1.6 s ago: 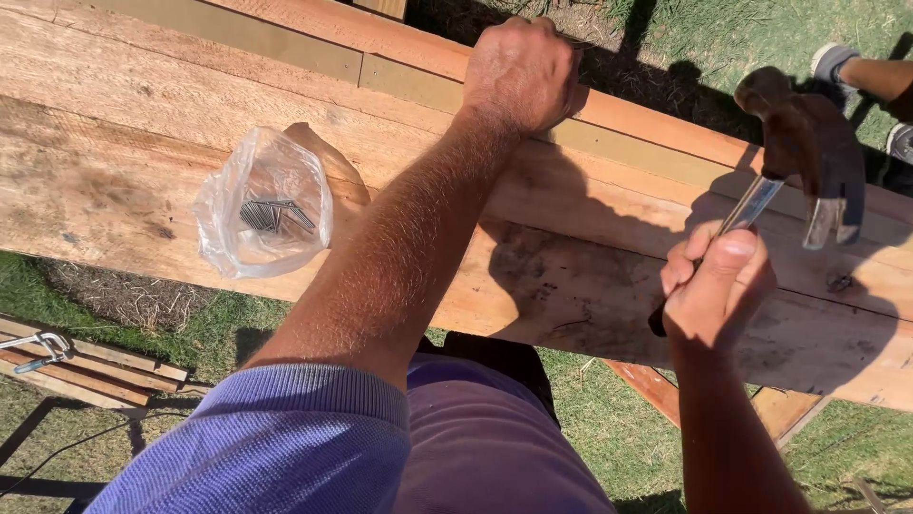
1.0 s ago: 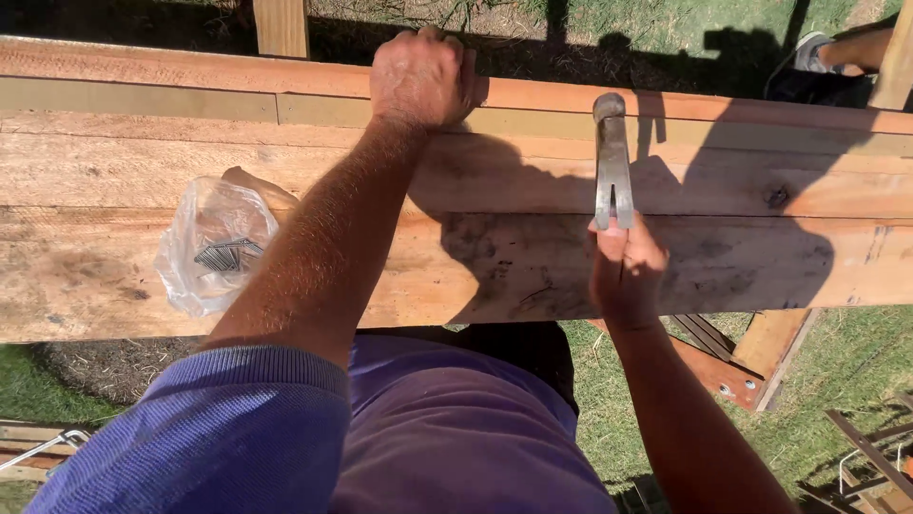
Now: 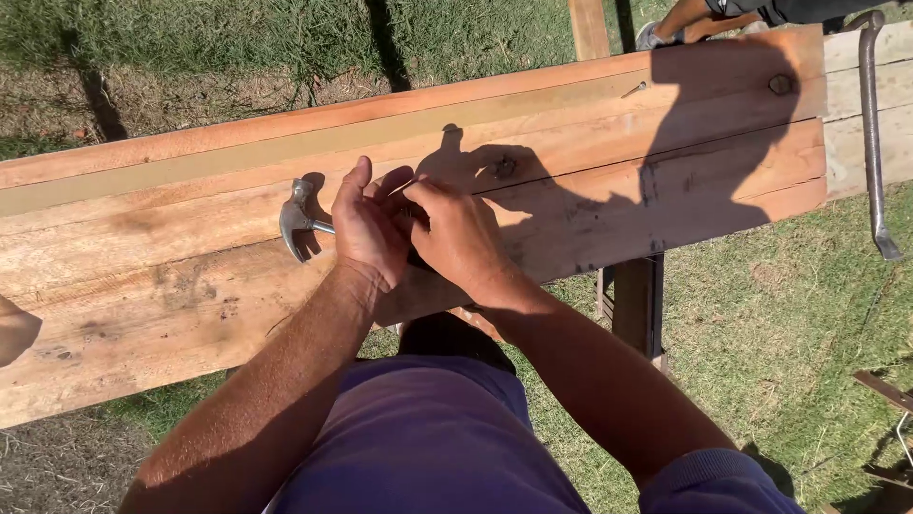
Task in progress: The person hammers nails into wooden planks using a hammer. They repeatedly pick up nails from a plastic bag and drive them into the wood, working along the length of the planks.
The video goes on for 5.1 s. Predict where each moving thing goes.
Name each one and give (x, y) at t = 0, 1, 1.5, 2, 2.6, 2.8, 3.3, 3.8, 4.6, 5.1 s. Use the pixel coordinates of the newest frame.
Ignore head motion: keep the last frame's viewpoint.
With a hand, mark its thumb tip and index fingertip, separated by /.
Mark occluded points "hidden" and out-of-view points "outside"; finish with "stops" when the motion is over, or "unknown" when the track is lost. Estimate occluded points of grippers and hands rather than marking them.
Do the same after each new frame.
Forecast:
claw hammer with black grip: (327, 227) (327, 227) (327, 227) (327, 227) (334, 233) (333, 232) (341, 212) (309, 169) (326, 176) (322, 183)
small steel nail: (401, 188) (375, 184) (386, 225) (382, 186) (361, 162) (354, 154) (339, 137) (349, 132) (355, 139) (356, 139)
left hand: (363, 163)/(410, 172) (354, 197)/(378, 170) (387, 228)/(381, 203) (378, 181)/(381, 169) (327, 130)/(335, 125) (327, 125)/(335, 128) (341, 134)/(340, 135) (346, 136)/(347, 140) (353, 143)/(348, 144) (309, 94)/(284, 118)
right hand: (413, 223)/(403, 200) (391, 178)/(395, 174) (399, 213)/(395, 218) (388, 182)/(393, 195) (389, 258)/(392, 238) (390, 252)/(386, 232) (408, 236)/(404, 257) (393, 192)/(391, 216) (402, 198)/(404, 221) (398, 206)/(400, 225)

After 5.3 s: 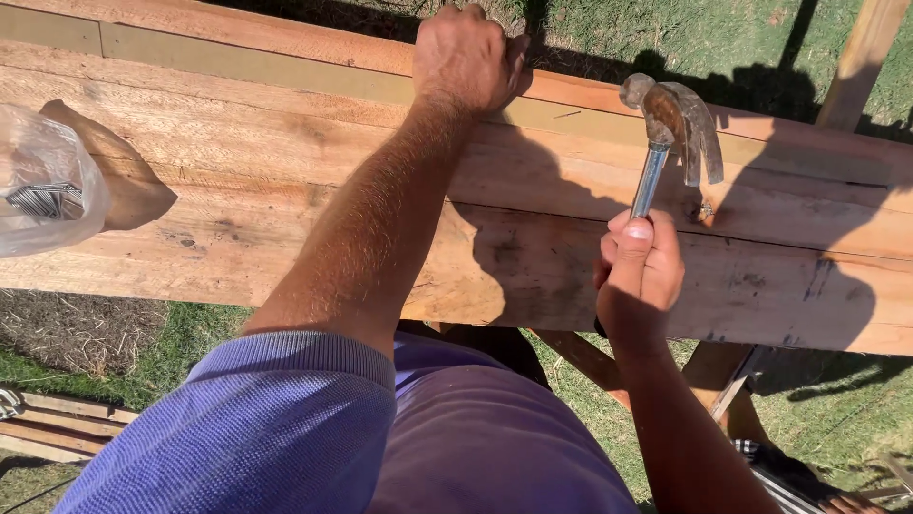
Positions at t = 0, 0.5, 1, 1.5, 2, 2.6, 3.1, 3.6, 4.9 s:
claw hammer with black grip: (646, 186) (735, 195) (584, 177) (702, 162) (634, 151) (631, 147) (636, 145) (638, 146) (633, 172)
left hand: (530, 40)/(485, 51) (530, 42)/(486, 56) (527, 38)/(489, 53) (527, 52)/(502, 50) (571, 115)/(578, 103) (576, 115)/(563, 107) (566, 116)/(567, 111) (566, 108)/(559, 104) (521, 64)/(519, 61)
right hand: (634, 219)/(610, 230) (694, 222)/(665, 236) (604, 217)/(595, 221) (700, 203)/(664, 215) (637, 162)/(615, 181) (630, 163)/(614, 187) (632, 163)/(617, 187) (632, 164)/(618, 188) (631, 202)/(622, 217)

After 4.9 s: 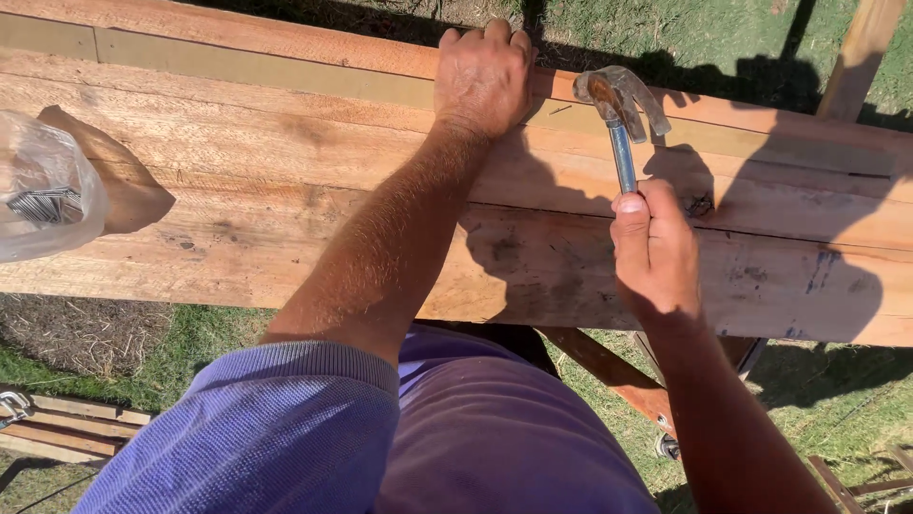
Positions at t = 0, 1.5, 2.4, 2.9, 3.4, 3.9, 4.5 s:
claw hammer with black grip: (625, 164) (632, 149) (645, 138) (768, 134) (761, 187) (614, 168) (581, 155)
right hand: (624, 195)/(616, 210) (640, 174)/(617, 193) (634, 177)/(617, 186) (718, 180)/(695, 179) (714, 201)/(689, 197) (621, 197)/(613, 212) (590, 188)/(591, 206)

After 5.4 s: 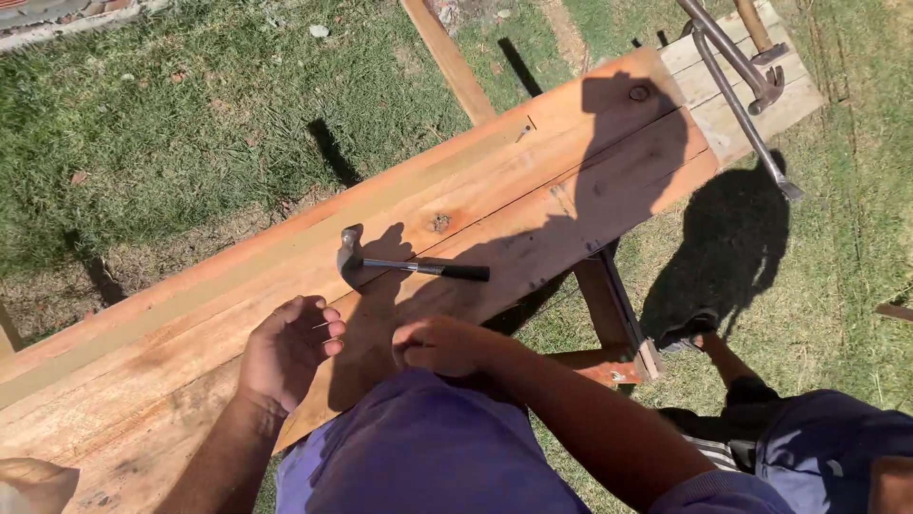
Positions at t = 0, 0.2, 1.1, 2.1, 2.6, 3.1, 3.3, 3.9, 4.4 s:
claw hammer with black grip: (411, 267) (411, 267) (411, 267) (411, 267) (411, 267) (411, 267) (411, 267) (419, 262) (484, 265)
small steel nail: (322, 324) (330, 320) (378, 291) (466, 270) (452, 231) (432, 228) (401, 236) hidden hidden
left hand: (300, 302)/(324, 306) (309, 313)/(347, 325) (366, 293)/(381, 293) (467, 272)/(462, 268) (450, 233)/(441, 229) (433, 238)/(425, 231) (402, 243)/(396, 239) (436, 172)/(439, 170) (436, 178)/(441, 179)
right hand: (401, 358)/(400, 365) (369, 362)/(356, 345) (396, 296)/(382, 289) (471, 272)/(476, 256) (470, 223)/(464, 225) (457, 185)/(444, 192) (482, 120)/(474, 122) (430, 279)/(433, 248) (508, 286)/(504, 288)

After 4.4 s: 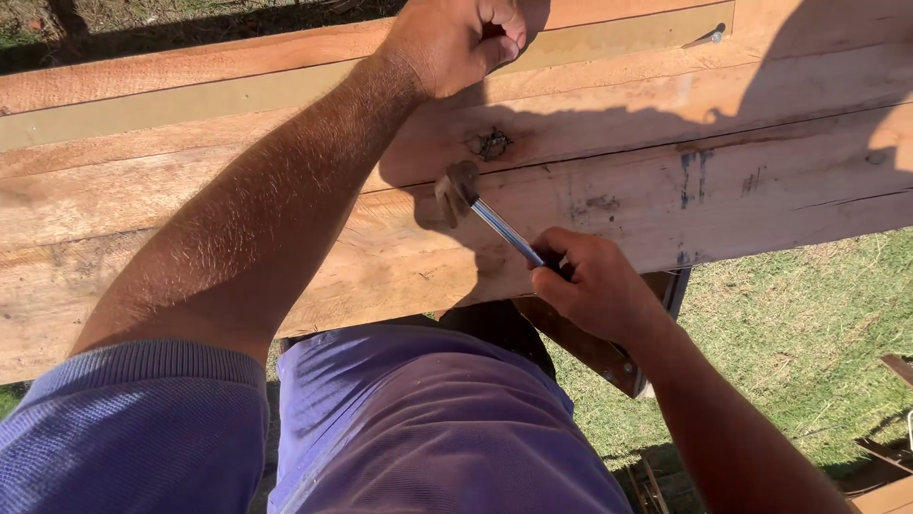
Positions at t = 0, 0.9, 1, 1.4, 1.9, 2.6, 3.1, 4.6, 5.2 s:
claw hammer with black grip: (516, 243) (605, 131) (587, 137) (562, 130) (622, 125) (558, 126) (635, 82) (740, 148) (546, 145)
left hand: (508, 46)/(515, 52) (519, 55)/(522, 56) (516, 54)/(521, 56) (519, 51)/(525, 47) outside/(442, 0) outside/(446, 6) (471, 7)/(444, 13) (463, 11)/(442, 11) outside/(427, 10)
right hand: (536, 273)/(529, 268) (605, 168)/(584, 179) (594, 171)/(578, 184) (581, 166)/(567, 187) (629, 167)/(611, 179) (589, 154)/(580, 178) (652, 130)/(628, 144) (672, 166)/(656, 169) (564, 170)/(566, 196)

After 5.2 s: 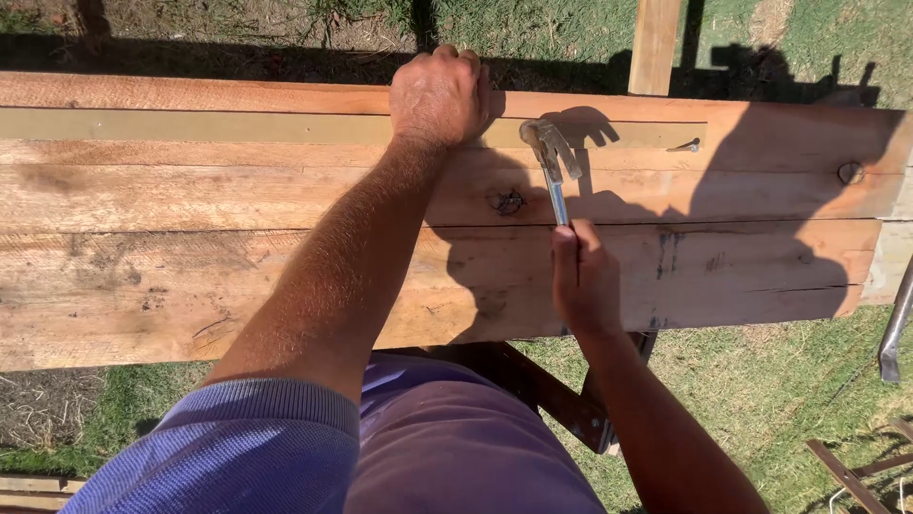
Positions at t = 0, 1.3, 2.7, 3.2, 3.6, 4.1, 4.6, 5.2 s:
claw hammer with black grip: (559, 203) (527, 385) outside outside outside outside (285, 461) outside
left hand: (478, 71)/(461, 78) (237, 424)/(236, 410) outside/(111, 510) outside outside outside outside outside
right hand: (566, 226)/(563, 248) (527, 410)/(526, 410) outside outside outside outside (266, 490)/(271, 488) outside

